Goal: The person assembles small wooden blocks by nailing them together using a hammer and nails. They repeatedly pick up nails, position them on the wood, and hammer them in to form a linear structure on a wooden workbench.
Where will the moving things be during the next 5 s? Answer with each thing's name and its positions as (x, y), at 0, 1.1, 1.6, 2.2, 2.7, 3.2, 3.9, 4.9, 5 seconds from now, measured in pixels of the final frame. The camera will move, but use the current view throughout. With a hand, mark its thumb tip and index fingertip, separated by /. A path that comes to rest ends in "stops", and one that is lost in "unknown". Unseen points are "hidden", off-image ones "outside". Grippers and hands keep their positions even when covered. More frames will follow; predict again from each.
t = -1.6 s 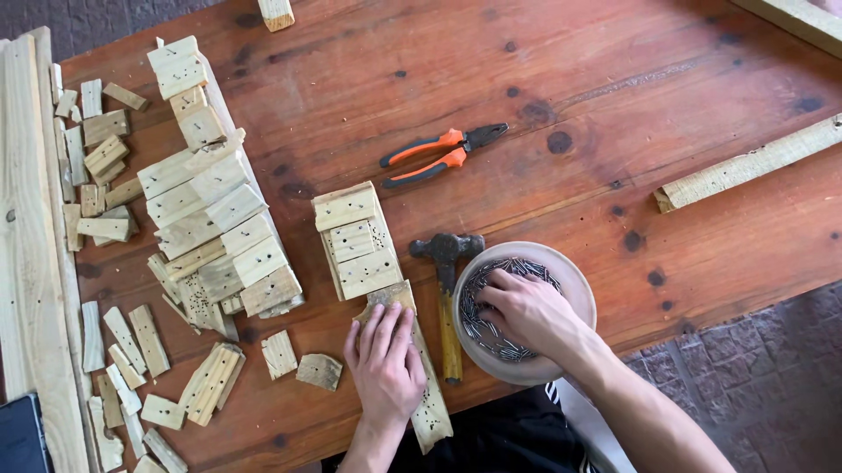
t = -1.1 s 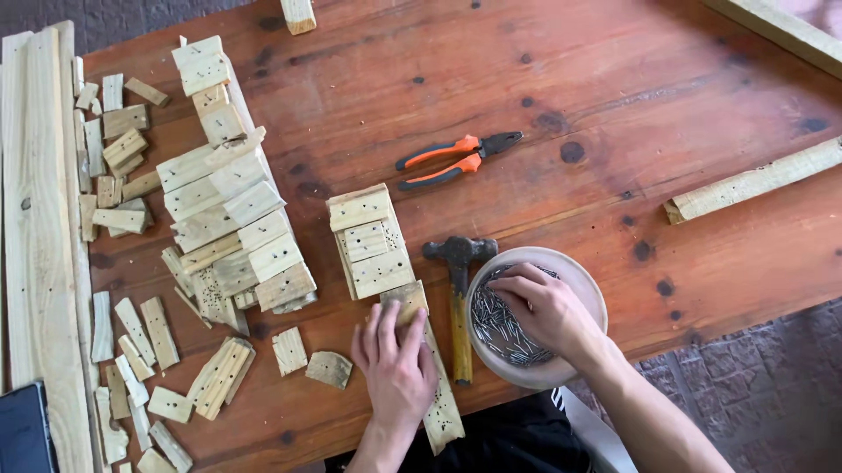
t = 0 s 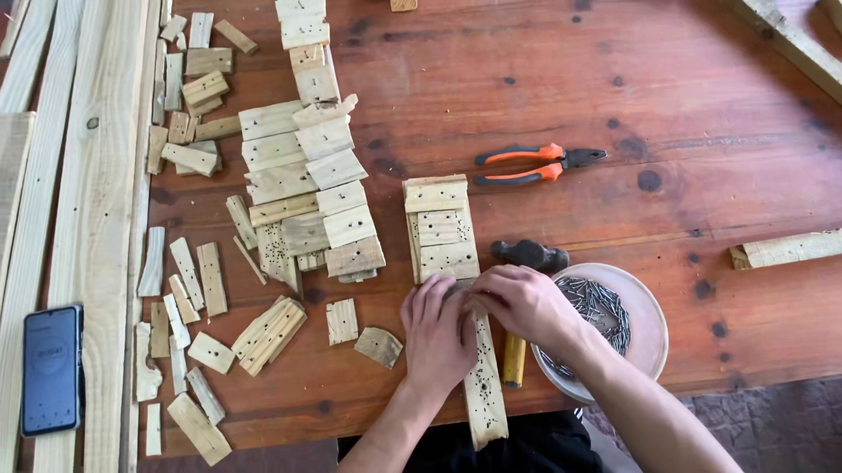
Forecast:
hammer with yellow handle: (524, 269) (524, 269) (524, 269) (524, 269) (524, 269) (523, 285) (517, 341) stops
plastic bowl of nails: (600, 332) (600, 332) (600, 332) (600, 332) (614, 321) (628, 305) (634, 309) stops
left hand: (469, 315)/(467, 291) (473, 317)/(466, 293) (472, 313)/(469, 296) (477, 299)/(477, 291) (478, 299)/(474, 299) (479, 298)/(476, 299) (469, 299)/(467, 306) (471, 304)/(467, 306) (475, 309)/(472, 292)
right hand: (476, 295)/(472, 291) (483, 295)/(478, 289) (482, 305)/(479, 303) (490, 365)/(480, 352) (510, 379)/(506, 374) (500, 313)/(535, 267) (510, 354)/(520, 295) (506, 355)/(513, 295) (505, 352)/(513, 295)

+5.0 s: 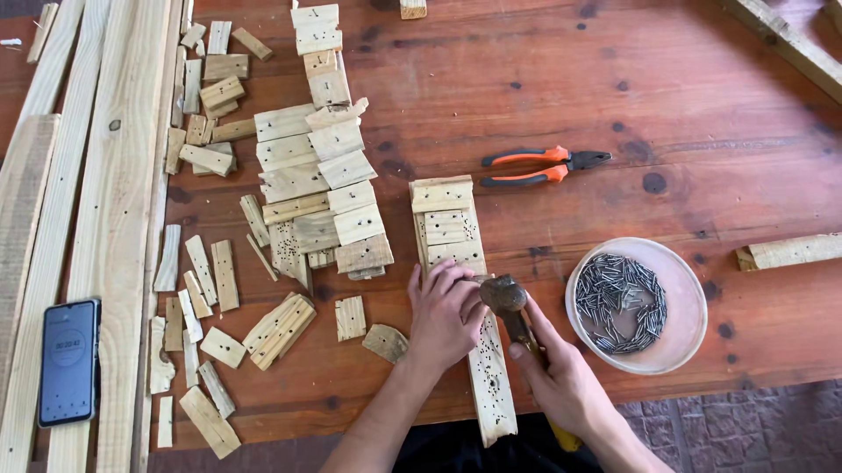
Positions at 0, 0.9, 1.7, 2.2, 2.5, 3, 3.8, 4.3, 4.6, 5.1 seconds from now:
hammer with yellow handle: (521, 336) (522, 331) (551, 316) (532, 283) (529, 282) (526, 299) stops
notched wooden block: (470, 292) (468, 297) (476, 294) (481, 293) (488, 296) stops
right hand: (514, 349)/(521, 293) (516, 343)/(521, 287) (550, 343)/(557, 298) (523, 317)/(541, 276) (520, 327)/(536, 287) (548, 346)/(568, 312) (582, 312)/(583, 312) (589, 313)/(588, 309) (590, 320)/(595, 308) (586, 320)/(590, 314)

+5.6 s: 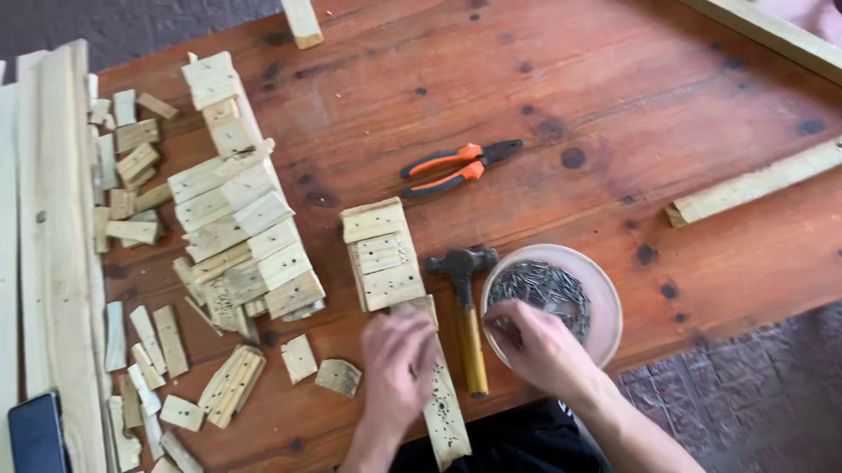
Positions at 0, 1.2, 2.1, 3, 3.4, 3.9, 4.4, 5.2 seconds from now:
hammer with yellow handle: (466, 304) (466, 304) (461, 301) (437, 357) (432, 364) (449, 368) (430, 374) (462, 310)
notched wooden block: (412, 314) (403, 323) (399, 324) (398, 321) (396, 322) (394, 326) (394, 326) (404, 320)
left hand: (438, 343)/(434, 329) (397, 328)/(397, 320) (396, 327)/(394, 323) (401, 324)/(389, 322) (398, 327)/(386, 322) (396, 344)/(373, 324) (402, 339)/(377, 323) (403, 350)/(388, 323)
right hand: (492, 332)/(489, 320) (452, 369)/(455, 347) (439, 332)/(461, 287) (430, 381)/(431, 320) (426, 388)/(425, 329) (446, 393)/(446, 331) (429, 399)/(428, 342) (457, 341)/(463, 293)

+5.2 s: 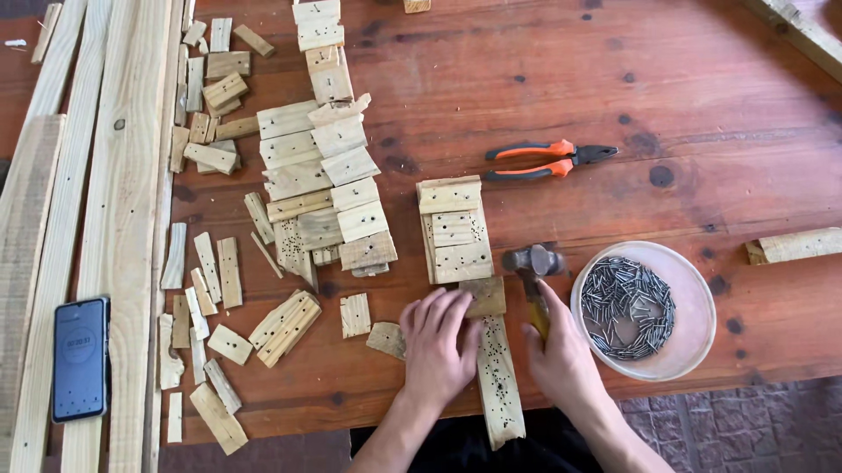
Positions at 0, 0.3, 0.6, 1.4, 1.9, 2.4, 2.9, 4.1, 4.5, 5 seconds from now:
small square wooden block: (355, 314) (355, 314) (355, 314) (435, 340) (485, 331) (489, 327) (484, 324) stops
left hand: (479, 324)/(467, 295) (420, 348)/(411, 324) (362, 349)/(350, 323) (458, 358)/(417, 313) (488, 348)/(468, 320) (493, 344)/(472, 322) (507, 356)/(489, 330) (511, 362)/(497, 326) stops
right hand: (528, 328)/(542, 283) (525, 313)/(539, 270) (525, 319)/(537, 273) (484, 361)/(473, 348) (509, 360)/(507, 326) (511, 367)/(513, 327) (543, 358)/(546, 330) (577, 306)/(566, 300) (567, 310)/(563, 298) (574, 308)/(570, 303)

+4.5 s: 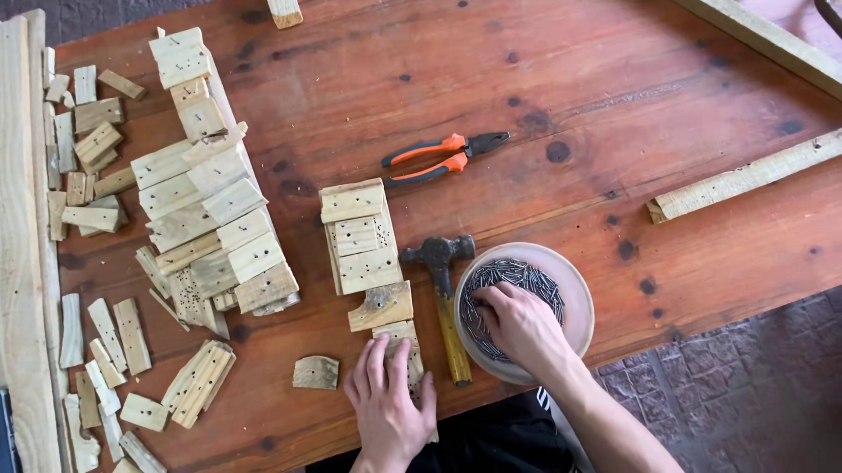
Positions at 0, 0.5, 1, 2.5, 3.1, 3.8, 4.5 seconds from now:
hammer with yellow handle: (445, 294) (445, 294) (445, 294) (445, 294) (445, 294) (450, 329) (441, 386)
left hand: (429, 375)/(407, 342) (430, 374)/(407, 343) (429, 375)/(406, 342) (390, 343)/(384, 336) (393, 342)/(390, 341) (392, 344)/(395, 346) (395, 345)/(396, 349)
right hand: (480, 309)/(475, 297) (484, 306)/(480, 301) (473, 312)/(469, 301) (432, 402)/(427, 395) (438, 371)/(452, 334) (448, 362)/(446, 314) (443, 422)/(436, 357)

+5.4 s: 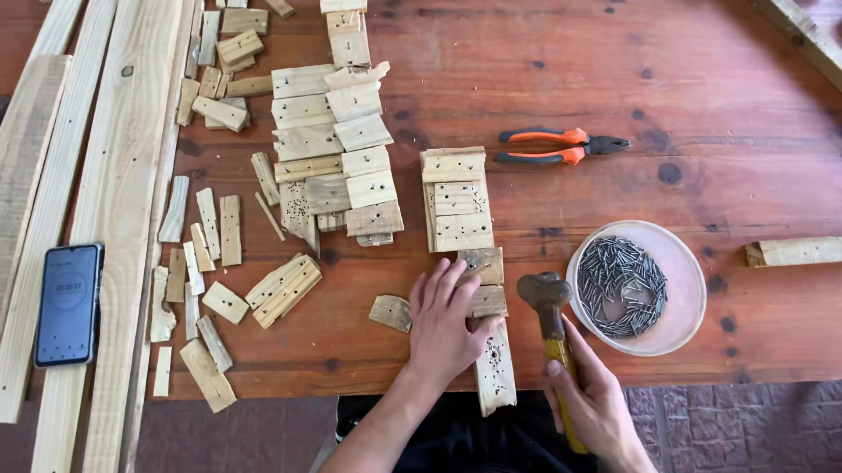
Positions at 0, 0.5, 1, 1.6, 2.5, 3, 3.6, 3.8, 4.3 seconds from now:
hammer with yellow handle: (555, 342) (522, 341) (537, 346) (522, 350) (540, 288) (535, 266) (514, 274) stops
small square wooden block: (485, 301) (479, 304) (484, 301) (477, 301) (478, 281) (471, 279) stops
bunch of wooden slats: (283, 289) (283, 289) (283, 289) (283, 289) (283, 289) (283, 289) (279, 286) (317, 298) (358, 304)
left hand: (501, 320)/(478, 280) (499, 321)/(476, 289) (500, 321)/(476, 287) (488, 319)/(475, 290) (495, 296)/(472, 260) (415, 336)/(412, 316) (288, 307)/(266, 282) (322, 328)/(305, 307) (365, 337)/(344, 315)
right hand: (551, 365)/(562, 313) (521, 367)/(521, 316) (537, 381)/(543, 319) (525, 388)/(530, 331) (540, 341)/(551, 290) (527, 313)/(547, 268) (410, 335)/(413, 299) (378, 340)/(380, 310) (398, 333)/(400, 313)

